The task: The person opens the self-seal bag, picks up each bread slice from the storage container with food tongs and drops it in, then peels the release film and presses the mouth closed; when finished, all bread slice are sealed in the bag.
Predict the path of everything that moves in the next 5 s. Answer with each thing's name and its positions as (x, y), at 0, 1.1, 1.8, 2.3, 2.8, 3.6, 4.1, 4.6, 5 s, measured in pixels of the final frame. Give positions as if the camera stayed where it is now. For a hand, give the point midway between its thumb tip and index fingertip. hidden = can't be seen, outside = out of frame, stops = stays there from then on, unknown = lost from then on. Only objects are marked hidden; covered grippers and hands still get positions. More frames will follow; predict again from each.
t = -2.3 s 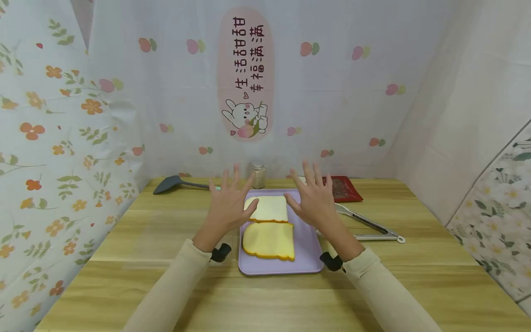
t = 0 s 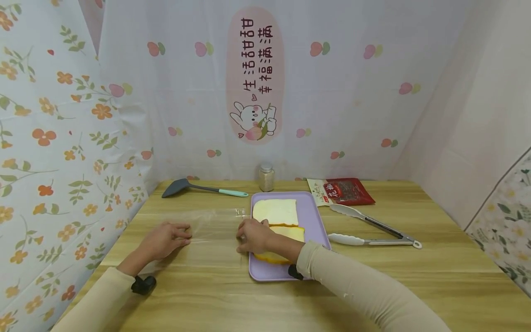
right hand: (238, 246) (235, 251) (232, 245) (232, 246) (231, 247) (259, 232) (304, 227) (347, 225) unknown

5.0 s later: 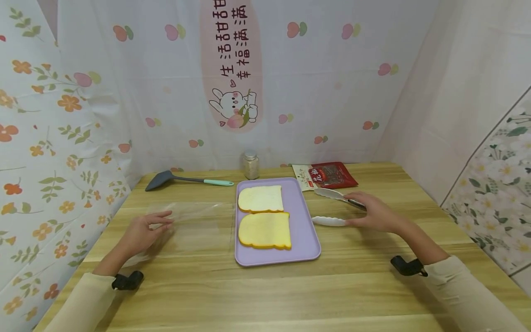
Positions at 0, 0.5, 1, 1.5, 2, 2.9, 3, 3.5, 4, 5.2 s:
white-tipped metal food tongs: (352, 211) (351, 211) (350, 210) (349, 209) (335, 216) (321, 229) (321, 229) (323, 228) (316, 225) (309, 225)

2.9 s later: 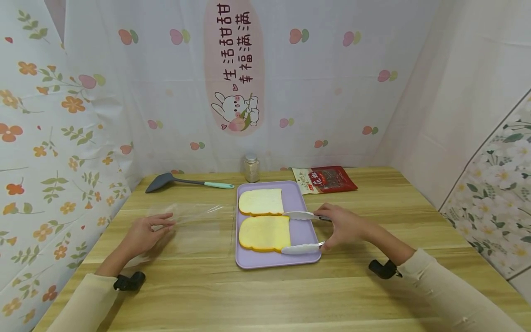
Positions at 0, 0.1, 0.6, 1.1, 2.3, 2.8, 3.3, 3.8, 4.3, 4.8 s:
white-tipped metal food tongs: (322, 231) (322, 231) (324, 230) (317, 228) (310, 227) (309, 228) (309, 228) (310, 229) (310, 229) (301, 222)
yellow bread slice: (265, 233) (265, 233) (269, 235) (267, 236) (264, 237) (264, 237) (263, 236) (264, 236) (264, 234) (255, 226)
right hand: (319, 232) (319, 232) (320, 232) (315, 230) (306, 228) (306, 229) (307, 229) (306, 230) (307, 230) (298, 223)

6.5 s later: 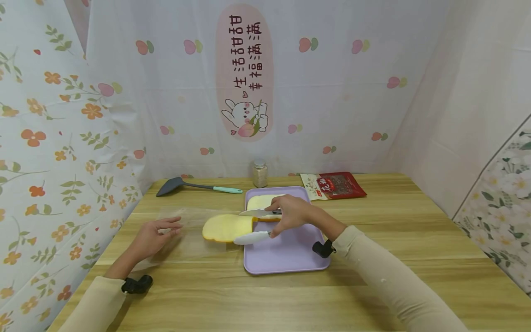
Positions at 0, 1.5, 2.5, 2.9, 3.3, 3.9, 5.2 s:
white-tipped metal food tongs: (271, 224) (253, 227) (242, 229) (241, 227) (240, 227) (240, 228) (250, 226)
yellow bread slice: (228, 228) (213, 228) (203, 232) stops
right hand: (269, 225) (252, 228) (243, 229) (240, 228) (239, 228) (239, 229) (250, 226)

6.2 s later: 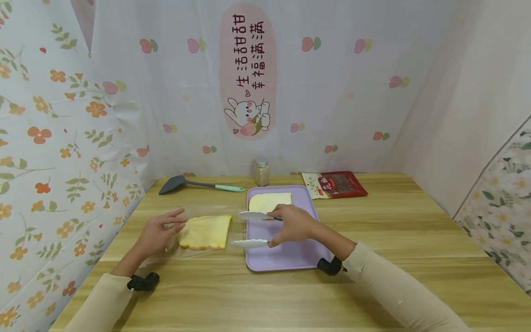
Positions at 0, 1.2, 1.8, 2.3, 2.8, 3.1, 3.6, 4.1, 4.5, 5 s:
white-tipped metal food tongs: (270, 230) (300, 226) (309, 220) (311, 209) (311, 206) (311, 204) (310, 202) (310, 203) (311, 205) (312, 208)
right hand: (270, 231) (301, 227) (310, 219) (311, 209) (310, 204) (310, 202) (309, 201) (309, 204) (309, 206) (311, 208)

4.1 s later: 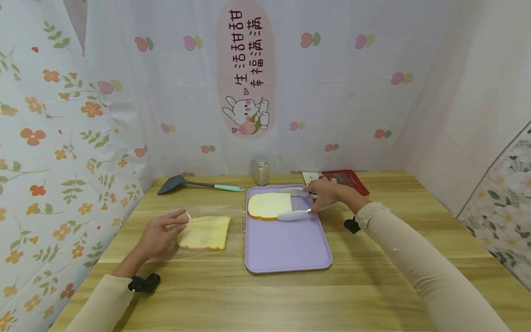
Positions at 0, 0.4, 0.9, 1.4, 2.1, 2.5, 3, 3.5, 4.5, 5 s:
white-tipped metal food tongs: (310, 203) (312, 205) (312, 208) (314, 217) (300, 223) (290, 223) (292, 223) (282, 222) (261, 224) (251, 226)
pale cream bread slice: (270, 206) (270, 206) (270, 204) (269, 215) (253, 224) (244, 226) (245, 226) (236, 225) (216, 227) (206, 229)
right hand: (309, 204) (310, 206) (311, 208) (313, 217) (297, 225) (289, 225) (290, 224) (280, 224) (261, 224) (252, 226)

